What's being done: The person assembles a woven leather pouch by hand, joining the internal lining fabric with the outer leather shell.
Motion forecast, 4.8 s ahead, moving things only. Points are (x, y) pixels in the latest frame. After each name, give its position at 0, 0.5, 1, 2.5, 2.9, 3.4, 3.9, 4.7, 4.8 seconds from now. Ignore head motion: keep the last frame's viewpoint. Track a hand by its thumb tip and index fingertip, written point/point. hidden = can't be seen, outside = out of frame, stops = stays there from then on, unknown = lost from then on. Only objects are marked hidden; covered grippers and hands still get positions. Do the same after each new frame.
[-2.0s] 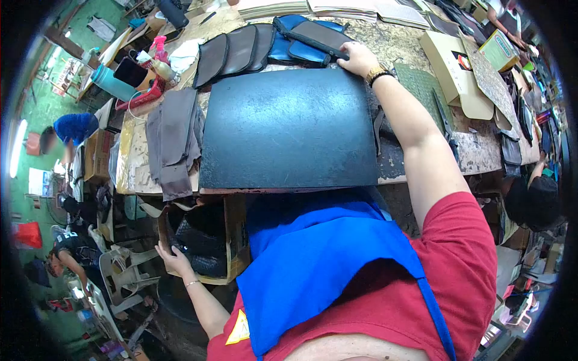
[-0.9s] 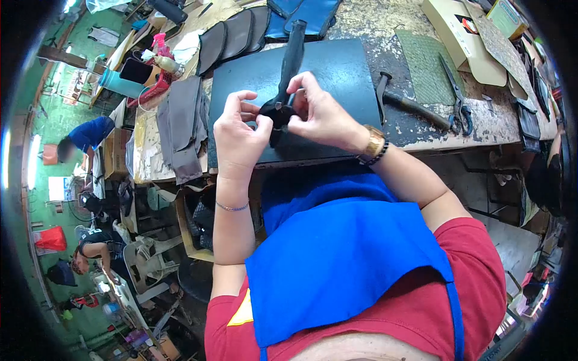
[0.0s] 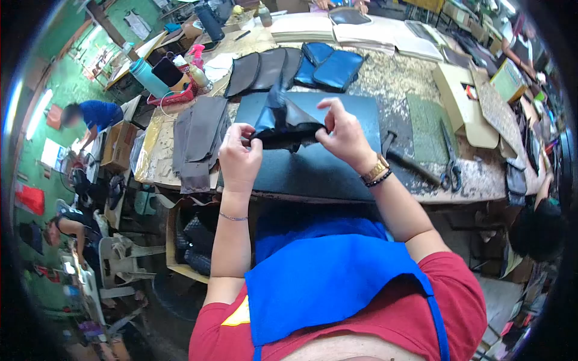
black woven leather pouch: (283, 125) (282, 118) (301, 118) (320, 166) (313, 163) (314, 171) (308, 174) (313, 186) (314, 189)
left hand: (254, 138)/(253, 130) (245, 132)/(244, 126) (282, 117)/(280, 110) (306, 156)/(319, 146) (309, 153)/(310, 148) (298, 165)/(306, 150) (298, 165)/(305, 154) (304, 174)/(314, 162) (302, 177)/(314, 167)
right hand: (321, 131)/(317, 106) (319, 116)/(311, 103) (305, 113)/(320, 86) (308, 119)/(309, 134) (309, 124)/(307, 134) (302, 127)/(299, 141) (297, 131)/(292, 144) (298, 142)/(294, 158) (297, 143)/(291, 161)

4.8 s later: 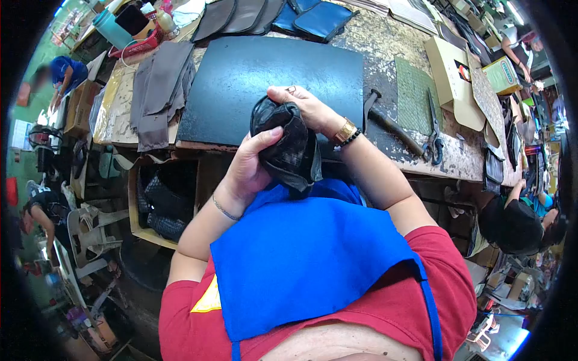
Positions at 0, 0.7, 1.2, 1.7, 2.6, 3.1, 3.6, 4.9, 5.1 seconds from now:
black woven leather pouch: (287, 144) (289, 117) (261, 102) (280, 78) (284, 128) (300, 120) (288, 115) (277, 98) (265, 111)
left hand: (274, 129)/(289, 118) (245, 119)/(281, 101) (211, 71)/(228, 72) (284, 102)/(264, 60) (261, 91)/(269, 74) (270, 117)/(293, 102) (282, 115)/(286, 103) (191, 77)/(226, 66) (231, 95)/(250, 67)
right hand: (270, 90)/(261, 110) (306, 63)/(287, 78) (349, 63)/(357, 32) (299, 73)/(283, 42) (265, 117)/(286, 99) (276, 65)/(285, 80) (279, 62)/(282, 82) (328, 54)/(295, 57) (309, 83)/(283, 86)

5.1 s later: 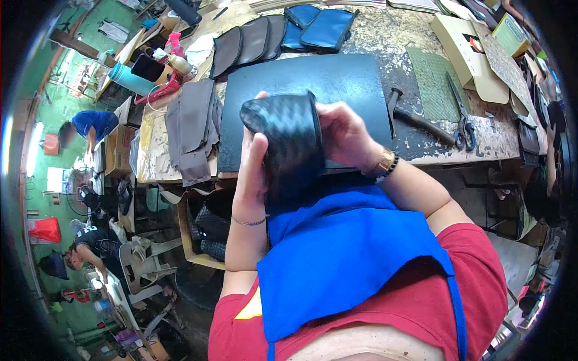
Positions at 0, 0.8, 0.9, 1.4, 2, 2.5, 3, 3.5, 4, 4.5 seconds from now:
black woven leather pouch: (287, 140) (294, 133) (288, 134) (264, 112) (282, 115) (285, 118) (278, 139) (295, 115) (300, 124) (284, 128)
left hand: (252, 134)/(266, 99) (276, 133)/(275, 112) (255, 126)/(268, 111) (216, 120)/(227, 103) (290, 146)/(287, 132) (296, 145)/(290, 137) (267, 120)/(277, 89) (278, 95)/(280, 80) (279, 93)/(281, 82) (298, 159)/(286, 141)
right hand: (321, 105)/(298, 113) (306, 119)/(277, 130) (290, 126)/(279, 141) (301, 149)/(296, 135) (303, 138)/(293, 127) (305, 139)/(299, 130) (310, 111)/(303, 115) (296, 90)/(293, 80) (293, 90)/(292, 82) (302, 125)/(298, 108)

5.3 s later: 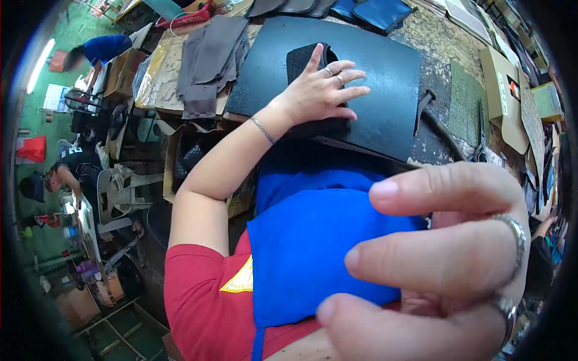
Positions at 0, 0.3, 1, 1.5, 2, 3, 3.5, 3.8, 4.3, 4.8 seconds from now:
black woven leather pouch: (314, 88) (317, 85) (307, 71) (307, 71) (307, 71) (307, 71) (307, 71) (307, 71) (307, 71) (330, 89)
gray-brown fabric lining: (217, 50) (217, 50) (217, 50) (217, 50) (216, 49) outside (338, 41) (343, 52) (363, 35) (350, 49)
left hand: (352, 115)/(366, 93) (358, 103)/(364, 85) (303, 323)/(307, 349) (203, 85)/(196, 75) (200, 89)/(199, 91) (233, 78)/(223, 69) (334, 38)/(330, 28) (349, 49)/(351, 44) (385, 16)/(385, 10) (343, 44)/(317, 27)
right hand: (355, 301)/(338, 312) outside/(335, 358) (360, 95)/(358, 90) (324, 86)/(326, 70) (228, 69)/(218, 59) outside (347, 11)/(360, 4) (364, 38)/(370, 31) (380, 50)/(373, 34) (387, 29)/(366, 24)

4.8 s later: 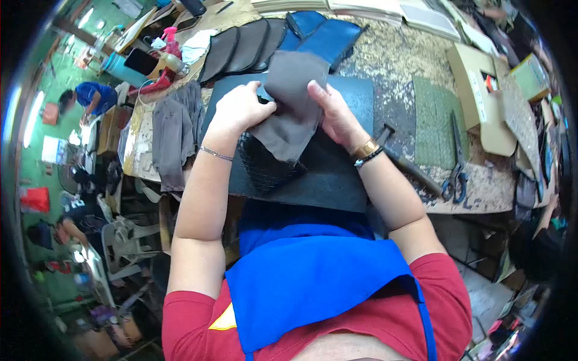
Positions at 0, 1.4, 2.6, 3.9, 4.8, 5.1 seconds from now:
black woven leather pouch: (266, 162) (246, 168) (266, 153) (256, 182) (233, 211) (231, 206)
gray-brown fabric lining: (291, 104) (253, 142) (269, 121) (277, 151) (244, 172) (243, 175)
left hand: (278, 105)/(255, 87) (244, 124)/(238, 120) (240, 85)/(262, 85) (258, 116)/(265, 99) (245, 162)/(240, 158) (241, 164)/(245, 159)
right hand: (311, 81)/(297, 76) (262, 154)/(274, 142) (261, 95)/(253, 92) (283, 137)/(264, 129) (252, 156)/(252, 145) (245, 159)/(255, 154)

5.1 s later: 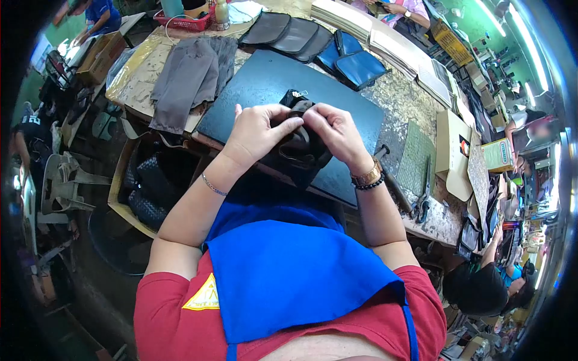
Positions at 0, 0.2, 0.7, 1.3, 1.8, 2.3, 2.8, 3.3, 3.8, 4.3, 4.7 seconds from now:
black woven leather pouch: (300, 149) (300, 149) (301, 146) (300, 142) (303, 138) (312, 132) (300, 113) (303, 114) (312, 114) (312, 115) (317, 112)
gray-brown fabric lining: (301, 131) (304, 137) (306, 136) (303, 138) (304, 132) (316, 134) (301, 114) (305, 113) (313, 115) (314, 114) (319, 112)
left hand: (299, 122)/(294, 121) (298, 118)/(296, 124) (288, 123)/(291, 113) (281, 116)/(282, 114) (294, 107)/(289, 108) (312, 111)/(303, 103) (294, 94)/(291, 89) (292, 87)/(286, 85) (301, 84)/(298, 83) (302, 82)/(308, 72) (311, 80)/(314, 70)
right hand: (302, 120)/(306, 120) (302, 130)/(307, 121) (307, 123)/(313, 109) (314, 122)/(318, 117) (309, 107)/(311, 102) (320, 92)/(323, 90) (311, 88)/(312, 87) (313, 85)/(316, 81) (324, 94)/(326, 91) (323, 96)/(325, 92) (326, 92)/(329, 88)

